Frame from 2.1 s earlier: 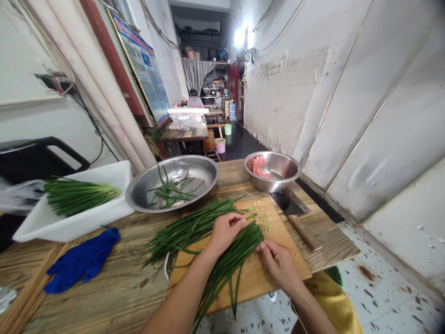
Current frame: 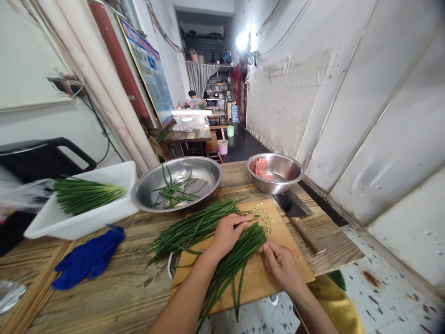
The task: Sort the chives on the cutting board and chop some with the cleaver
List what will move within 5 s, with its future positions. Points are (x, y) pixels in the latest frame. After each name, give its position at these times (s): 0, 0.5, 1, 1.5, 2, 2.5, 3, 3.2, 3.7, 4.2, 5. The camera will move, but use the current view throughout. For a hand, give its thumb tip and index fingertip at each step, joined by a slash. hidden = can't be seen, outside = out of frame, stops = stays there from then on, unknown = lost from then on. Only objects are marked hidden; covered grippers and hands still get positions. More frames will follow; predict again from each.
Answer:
left hand: (247, 223)/(252, 220) (247, 223)/(252, 222) (245, 222)/(249, 220) (246, 221)/(250, 219) (246, 222)/(250, 219) (246, 222)/(251, 219) (248, 226)/(254, 224) (243, 221)/(248, 220) (229, 222)/(230, 219) (227, 217)/(227, 216) (236, 221)/(240, 221)

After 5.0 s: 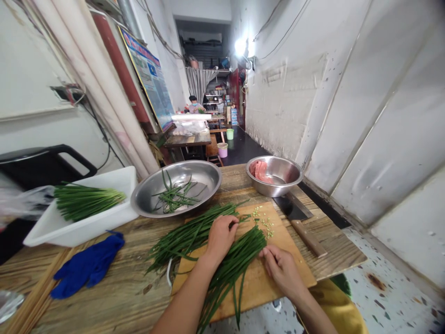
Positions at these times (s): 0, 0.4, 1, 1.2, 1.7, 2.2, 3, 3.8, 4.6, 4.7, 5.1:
left hand: (236, 225)/(240, 224) (240, 225)/(244, 223) (246, 226)/(249, 222) (249, 226)/(250, 223) (249, 225)/(249, 226) (249, 226)/(250, 225) (249, 225)/(249, 225) (248, 226)/(251, 225) (242, 224)/(246, 224) (243, 225)/(247, 220) (249, 226)/(251, 224)

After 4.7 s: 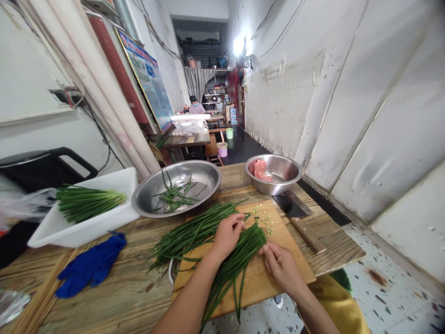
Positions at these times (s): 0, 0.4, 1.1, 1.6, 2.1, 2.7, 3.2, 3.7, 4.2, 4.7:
left hand: (243, 223)/(247, 218) (248, 224)/(250, 222) (245, 223)/(248, 223) (245, 223)/(249, 221) (245, 223)/(249, 220) (249, 224)/(252, 222) (252, 223)/(255, 225) (255, 227)/(258, 234) (231, 219)/(235, 219) (226, 227)/(226, 226)

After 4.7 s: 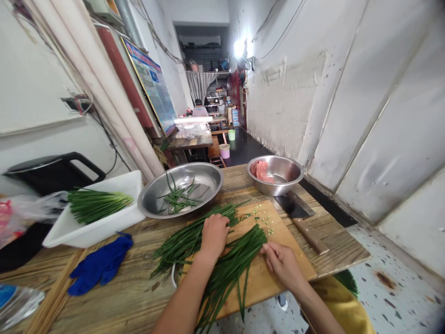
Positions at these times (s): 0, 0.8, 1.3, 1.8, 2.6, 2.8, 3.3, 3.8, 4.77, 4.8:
left hand: (229, 228)/(229, 227) (232, 223)/(234, 220) (233, 220)/(235, 221) (238, 231)/(240, 230) (238, 223)/(241, 222) (242, 223)/(245, 226) (243, 223)/(247, 222) (246, 223)/(250, 225) (243, 233)/(248, 228) (243, 235)/(248, 231)

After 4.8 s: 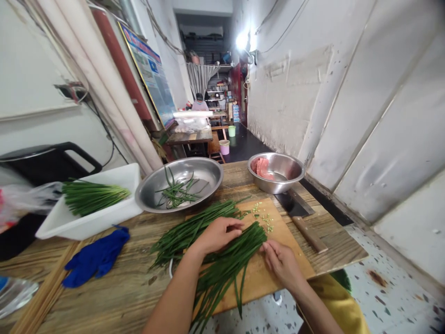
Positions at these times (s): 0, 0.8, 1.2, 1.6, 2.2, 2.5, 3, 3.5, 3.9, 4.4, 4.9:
single chive stalk: hidden hidden (205, 214) (192, 204) (153, 166) (170, 204) (230, 225) (231, 227) hidden hidden hidden
left hand: (242, 232)/(247, 228) (206, 228)/(210, 230) (192, 213)/(200, 207) (198, 210)/(195, 211) (139, 151)/(146, 148) (179, 177)/(178, 171) (245, 217)/(248, 219) (246, 217)/(249, 226) (248, 219)/(250, 218) stops

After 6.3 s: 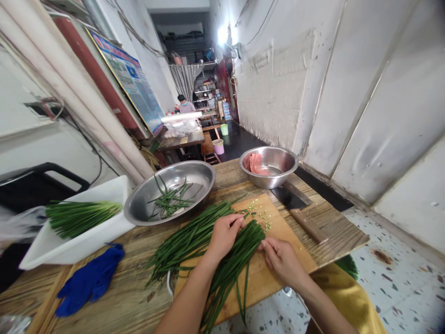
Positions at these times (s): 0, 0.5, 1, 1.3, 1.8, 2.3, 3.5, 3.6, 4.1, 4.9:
left hand: (243, 219)/(247, 223) (243, 220)/(248, 220) (245, 221)/(251, 220) (249, 221)/(253, 228) (235, 216)/(240, 219) (233, 225)/(234, 226) (242, 219)/(245, 214) (242, 218)/(243, 215) (242, 217)/(240, 216) (243, 219)/(245, 216)

